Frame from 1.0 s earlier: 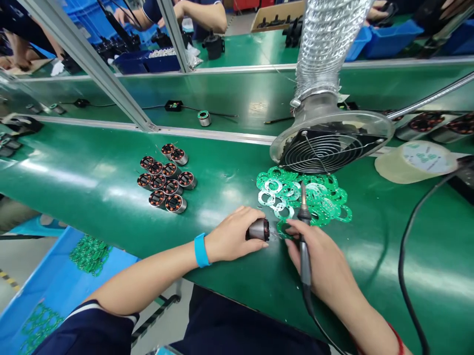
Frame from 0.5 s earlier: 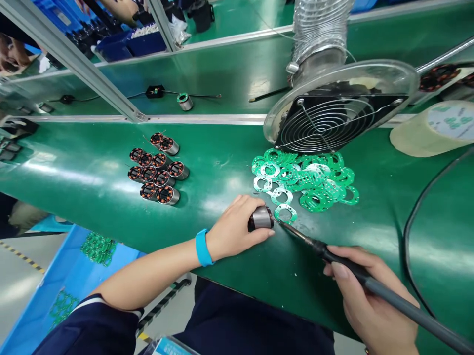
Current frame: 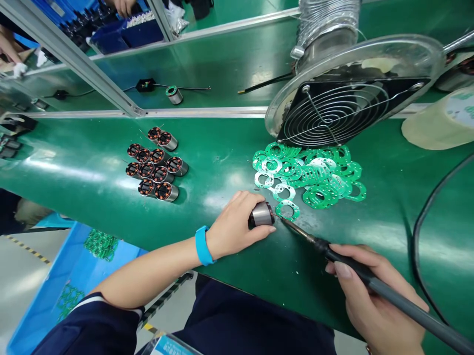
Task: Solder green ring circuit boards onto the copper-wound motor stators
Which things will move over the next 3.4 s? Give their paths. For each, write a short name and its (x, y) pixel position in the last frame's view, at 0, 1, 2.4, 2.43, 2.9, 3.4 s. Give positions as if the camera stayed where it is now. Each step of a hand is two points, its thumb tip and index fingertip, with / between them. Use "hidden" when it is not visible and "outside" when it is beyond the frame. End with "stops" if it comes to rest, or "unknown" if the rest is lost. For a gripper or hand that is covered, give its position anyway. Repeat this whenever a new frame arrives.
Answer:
soldering iron: (354, 270) (344, 273) (296, 238) (295, 236) (303, 246) (334, 265)
copper-wound motor stator: (261, 215) (267, 222) (267, 224) (268, 224) (271, 228) (270, 227)
green ring circuit board: (287, 211) (287, 211) (273, 223) stops
left hand: (273, 227)/(267, 207) (275, 231)/(273, 211) (259, 212)/(261, 219) (262, 212)/(263, 219) (267, 214)/(265, 216) (262, 214)/(261, 214)
right hand: (332, 257)/(327, 249) (323, 260)/(316, 239) (271, 229)/(266, 210) (271, 228)/(266, 209) (280, 229)/(268, 216) (334, 270)/(312, 253)

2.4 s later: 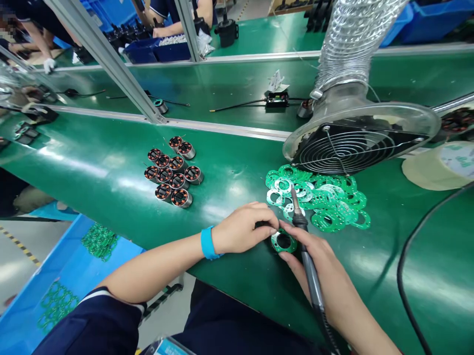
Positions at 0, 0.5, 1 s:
soldering iron: (307, 256) (317, 267) (345, 288)
right hand: (284, 246)/(281, 227) (294, 248)/(284, 234) (345, 292)/(324, 274)

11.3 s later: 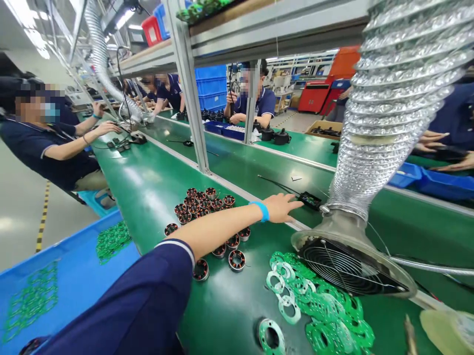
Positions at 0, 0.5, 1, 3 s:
copper-wound motor stator: (270, 337) (270, 337) (270, 337) (272, 347)
copper-wound motor stator: hidden (271, 197) (263, 234) (230, 269)
left hand: (288, 220)/(296, 208) (275, 209)/(273, 202) (260, 238)/(261, 235) (261, 325)/(262, 329)

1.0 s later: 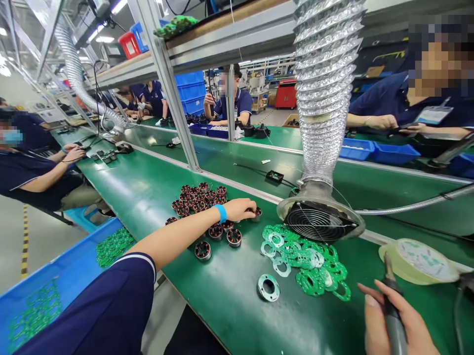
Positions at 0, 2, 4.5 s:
soldering iron: hidden (312, 331) (316, 315)
copper-wound motor stator: (267, 289) (273, 295) (275, 295)
copper-wound motor stator: (256, 213) (231, 242) (231, 242)
left hand: (253, 216)/(254, 214) (262, 281)/(263, 282) (261, 283)/(261, 281)

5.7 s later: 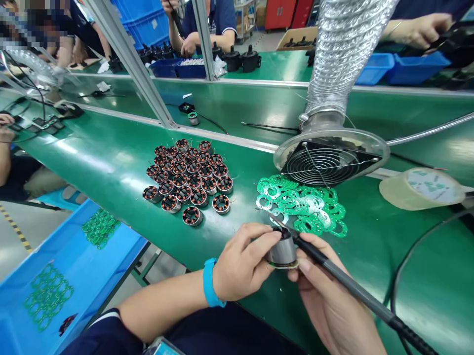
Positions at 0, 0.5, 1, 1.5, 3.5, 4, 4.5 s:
soldering iron: (333, 271) (327, 276) (324, 270) (314, 278) (323, 277) hidden hidden
copper-wound motor stator: (282, 251) (277, 276) (272, 255) (280, 273) (285, 290) (273, 123) (252, 123)
green ring circuit board: (283, 264) (279, 277) (275, 265) (282, 274) (291, 286) (275, 120) (252, 119)
left hand: (274, 257)/(285, 234) (283, 278)/(293, 262) (263, 258)/(281, 238) (288, 272)/(285, 251) (289, 284)/(289, 277) (284, 117)/(278, 116) (224, 211)/(223, 206)
right hand: (301, 251)/(301, 238) (299, 270)/(302, 249) (292, 255)/(293, 242) (289, 283)/(298, 247) (312, 313)/(299, 303) unknown

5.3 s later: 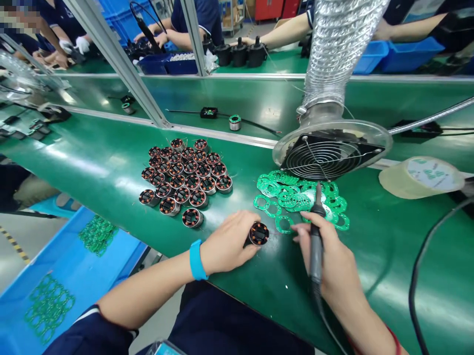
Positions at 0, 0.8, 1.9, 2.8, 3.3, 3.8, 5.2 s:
soldering iron: (316, 242) (345, 279) (337, 283) (326, 258) (306, 249) (293, 253) hidden
copper-wound motor stator: (257, 235) (269, 233) (268, 232) (268, 240) (271, 241) stops
green ring circuit board: (284, 224) (284, 224) (284, 224) (293, 234) (278, 241) (275, 245) (277, 245)
left hand: (255, 244)/(262, 228) (277, 245)/(279, 226) (274, 242)/(277, 224) (281, 257)/(275, 229) (263, 242)/(266, 236) (273, 237)/(270, 237) (264, 229)/(264, 233)
right hand: (295, 231)/(292, 216) (326, 266)/(321, 259) (315, 267)/(312, 260) (297, 243)/(308, 231) (280, 242)/(283, 222) (284, 248)/(272, 223) unknown

